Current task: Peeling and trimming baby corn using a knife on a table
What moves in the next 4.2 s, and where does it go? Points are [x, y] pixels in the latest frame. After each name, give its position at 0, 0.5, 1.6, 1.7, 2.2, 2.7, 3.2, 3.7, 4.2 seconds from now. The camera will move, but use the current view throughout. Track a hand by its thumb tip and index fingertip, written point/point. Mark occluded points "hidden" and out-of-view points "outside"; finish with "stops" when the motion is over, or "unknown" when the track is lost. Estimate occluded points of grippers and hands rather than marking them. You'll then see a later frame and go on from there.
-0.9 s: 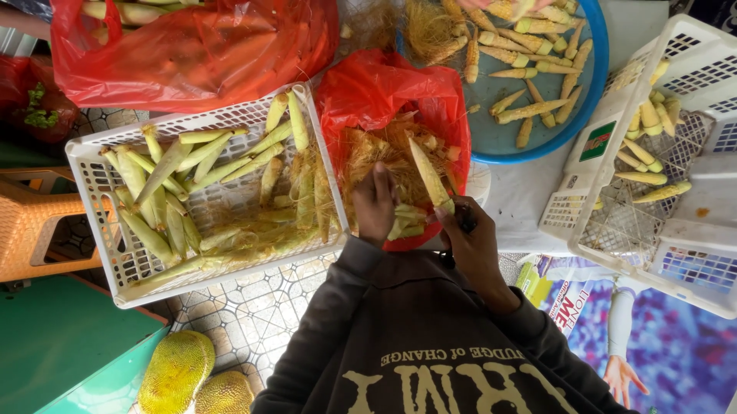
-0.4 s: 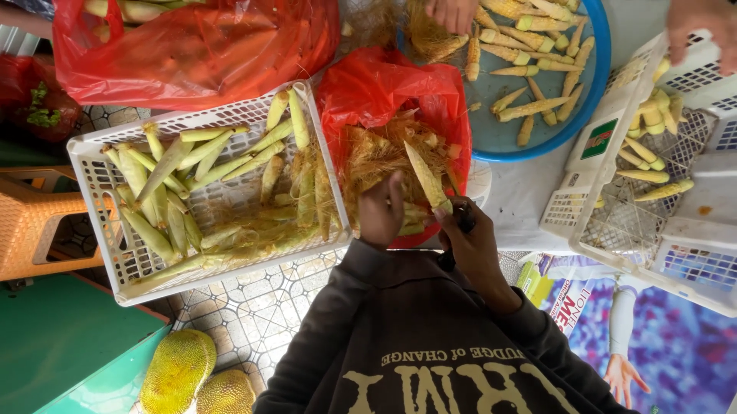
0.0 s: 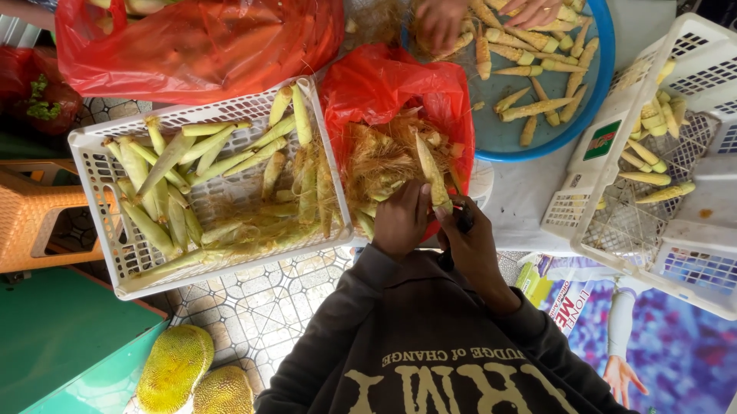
peeled baby corn cob: [432, 174] [433, 175] [424, 179] [420, 183] [411, 190] [412, 191] [415, 199] [419, 192] [414, 197]
left hand: [432, 185]/[427, 199] [433, 189]/[427, 202] [363, 157]/[381, 159] [367, 154]/[385, 146] [381, 154]/[403, 157] [388, 168]/[401, 192] [401, 170]/[407, 159] [377, 136]/[383, 136] [388, 150]/[394, 153]
right hand: [438, 209]/[435, 201] [443, 207]/[436, 211] [439, 207]/[430, 209] [433, 211]/[425, 204] [427, 219]/[423, 209] [424, 220]/[425, 207] [431, 220]/[437, 200] [436, 219]/[443, 196] [430, 219]/[435, 194]

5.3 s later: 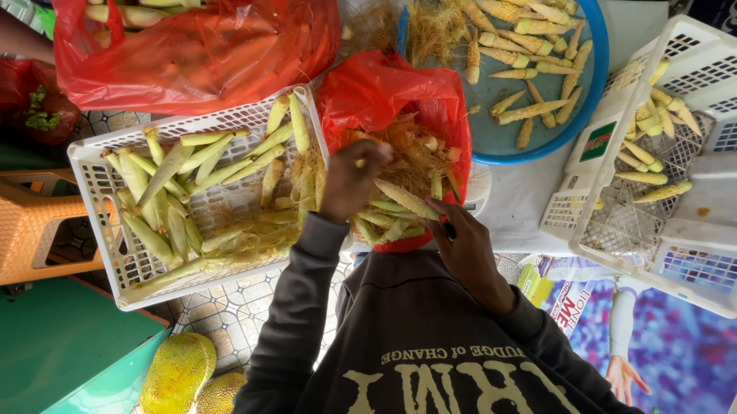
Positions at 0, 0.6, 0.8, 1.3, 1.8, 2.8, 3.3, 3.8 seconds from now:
peeled baby corn cob: [408, 200] [415, 202] [416, 203] [421, 202] [439, 192] [535, 161] [561, 140] [540, 102]
black-handled knife: [448, 227] [455, 221] [456, 222] [466, 220] [479, 226] [543, 231] [549, 199] [521, 148]
left hand: [385, 149]/[392, 155] [435, 206]/[434, 194] [430, 196]/[429, 193] [438, 199]/[437, 194] [384, 162]/[388, 153] [407, 175]/[397, 149] [407, 210]/[404, 201] [382, 231]/[378, 212]
right hand: [426, 220]/[428, 196] [430, 216]/[436, 194] [430, 220]/[438, 198] [436, 216]/[443, 203] [477, 196]/[462, 202] [566, 188]/[548, 192] [569, 161]/[561, 164] [536, 119]/[537, 120]

